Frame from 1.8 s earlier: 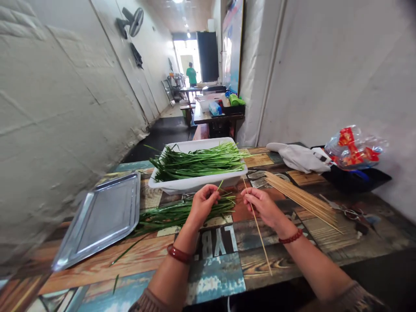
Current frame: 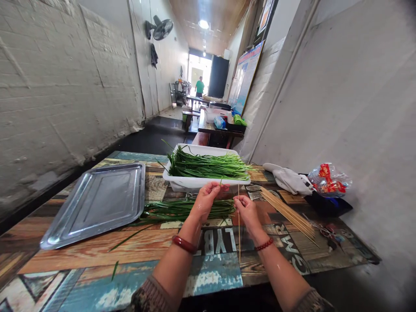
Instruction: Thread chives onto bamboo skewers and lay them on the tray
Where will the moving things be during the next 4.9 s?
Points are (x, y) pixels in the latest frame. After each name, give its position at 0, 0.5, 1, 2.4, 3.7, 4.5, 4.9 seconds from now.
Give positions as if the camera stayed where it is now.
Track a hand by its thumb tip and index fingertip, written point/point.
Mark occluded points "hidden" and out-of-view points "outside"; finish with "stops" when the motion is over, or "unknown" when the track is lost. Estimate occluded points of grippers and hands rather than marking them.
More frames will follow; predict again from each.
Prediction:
bamboo skewer: (239, 224) (253, 227) (255, 224) (257, 217) (255, 234) stops
green chive stalk: (200, 200) (197, 200) (198, 203) (213, 202) (215, 201) (212, 203) (210, 203)
left hand: (223, 186)/(224, 188) (214, 182)/(214, 183) (218, 189)/(224, 184) (236, 198)/(235, 201) (239, 198)/(239, 199) stops
right hand: (234, 198)/(234, 200) (244, 203)/(241, 201) (250, 204)/(243, 203) (250, 203)/(244, 195) (241, 208)/(234, 201) stops

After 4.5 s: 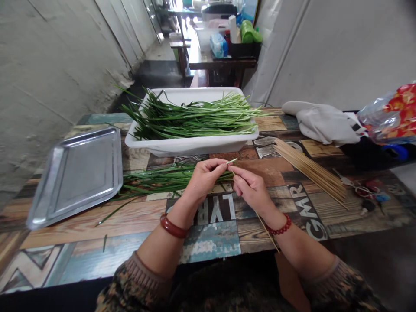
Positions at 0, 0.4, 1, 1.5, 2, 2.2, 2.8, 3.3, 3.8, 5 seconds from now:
green chive stalk: (191, 177) (189, 177) (189, 178) (186, 180) (185, 178) (185, 178) (186, 181) (189, 182) (184, 189) (185, 185)
left hand: (230, 165)/(232, 166) (229, 166)/(232, 167) (229, 166)/(232, 170) (229, 170)/(232, 173) (228, 166)/(228, 170) (228, 166)/(228, 169) (230, 171)/(231, 175) (219, 170)/(225, 172) (222, 170)/(224, 171) (228, 166)/(231, 164)
right hand: (235, 177)/(226, 167) (234, 178)/(225, 169) (234, 177)/(226, 169) (234, 176)/(227, 173) (233, 177)/(227, 175) (232, 176)/(226, 175) (232, 175)/(230, 179) (242, 175)/(236, 177) (232, 184)/(230, 187) (235, 178)/(227, 176)

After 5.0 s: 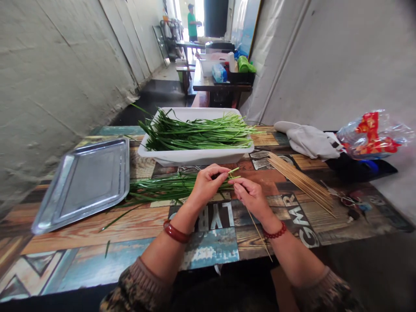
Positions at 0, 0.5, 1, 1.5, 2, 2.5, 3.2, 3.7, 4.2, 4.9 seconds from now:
bamboo skewer: (251, 218) (253, 217) (253, 216) (253, 216) (253, 216) (254, 216) (252, 219) (253, 220) (252, 218) (261, 217)
left hand: (229, 174)/(232, 173) (229, 174)/(230, 176) (229, 173)/(231, 175) (228, 174)/(230, 176) (229, 174)/(231, 175) (230, 175)/(231, 176) (228, 178)/(228, 181) (230, 180)/(233, 182) (232, 178)/(229, 184) (218, 172)/(221, 173)
right hand: (235, 185)/(228, 184) (236, 186)/(228, 183) (236, 185)/(228, 183) (236, 186)/(227, 184) (236, 185)/(228, 183) (235, 185)/(227, 183) (234, 187)/(227, 187) (234, 186)/(228, 189) (232, 185)/(232, 186) (241, 179)/(240, 179)

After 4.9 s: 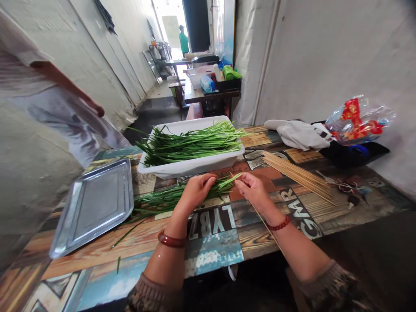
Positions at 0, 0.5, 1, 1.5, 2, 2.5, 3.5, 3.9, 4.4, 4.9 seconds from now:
bamboo skewer: (259, 215) (257, 221) (255, 224) (251, 222) (254, 219) (252, 217) (254, 219) stops
green chive stalk: (194, 194) (186, 203) (186, 204) (187, 199) (189, 199) (187, 199) (191, 200) stops
green chive stalk: hidden (181, 194) (180, 192) (184, 189) (188, 191) (185, 189) (192, 193) stops
left hand: (213, 178)/(217, 179) (215, 181)/(218, 181) (212, 181)/(214, 183) (217, 178)/(220, 178) (220, 179)/(225, 180) (217, 178)/(219, 178) (226, 182)/(229, 180) stops
right hand: (235, 181)/(235, 182) (230, 191)/(230, 190) (230, 191)/(231, 188) (230, 189)/(228, 187) (231, 186)/(229, 185) (230, 186)/(226, 185) (231, 184)/(228, 189) (231, 185)/(225, 184) stops

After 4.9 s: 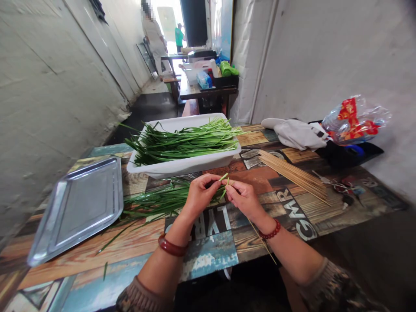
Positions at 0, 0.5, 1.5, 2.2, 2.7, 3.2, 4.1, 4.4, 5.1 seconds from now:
bamboo skewer: (250, 222) (251, 222) (251, 223) (250, 223) (243, 217) (245, 217) (255, 217) (260, 235) (251, 243)
green chive stalk: (184, 202) (185, 201) (184, 200) (185, 200) (178, 198) (178, 199) (181, 195) (182, 198) (177, 214)
left hand: (222, 182)/(224, 182) (222, 182)/(224, 181) (220, 184)/(224, 186) (223, 186)/(227, 188) (214, 181)/(217, 185) (219, 182)/(213, 195) (207, 198)/(212, 184) (162, 197)/(169, 194) (214, 189)/(214, 187)
right hand: (226, 186)/(219, 183) (226, 186)/(219, 183) (227, 187)/(227, 171) (227, 185)/(228, 181) (225, 191)/(223, 189) (225, 191)/(224, 194) (235, 179)/(228, 174) (243, 182)/(235, 177) (227, 196)/(225, 198)

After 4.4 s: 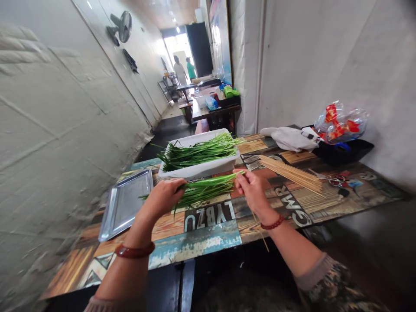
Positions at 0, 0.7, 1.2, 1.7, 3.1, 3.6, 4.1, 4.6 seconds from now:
bamboo skewer: (253, 212) (251, 225) (247, 218) (243, 210) stops
green chive stalk: (197, 188) (194, 204) (196, 203) (193, 200) (195, 200) stops
green chive stalk: hidden (190, 193) (197, 193) (194, 193) (197, 189) (197, 190) (196, 191) (199, 193)
left hand: (184, 189)/(188, 188) (221, 187)/(222, 186) (227, 183)/(228, 182) (221, 179)/(223, 182) (224, 181)/(225, 182) (225, 181)/(226, 184) (224, 181)/(224, 185) (228, 185)/(228, 189)
right hand: (237, 175)/(234, 173) (231, 190)/(230, 193) (230, 188)/(229, 192) (227, 186)/(225, 185) (229, 187)/(225, 183) (229, 187)/(226, 185) (229, 187)/(229, 174) (230, 185)/(233, 182)

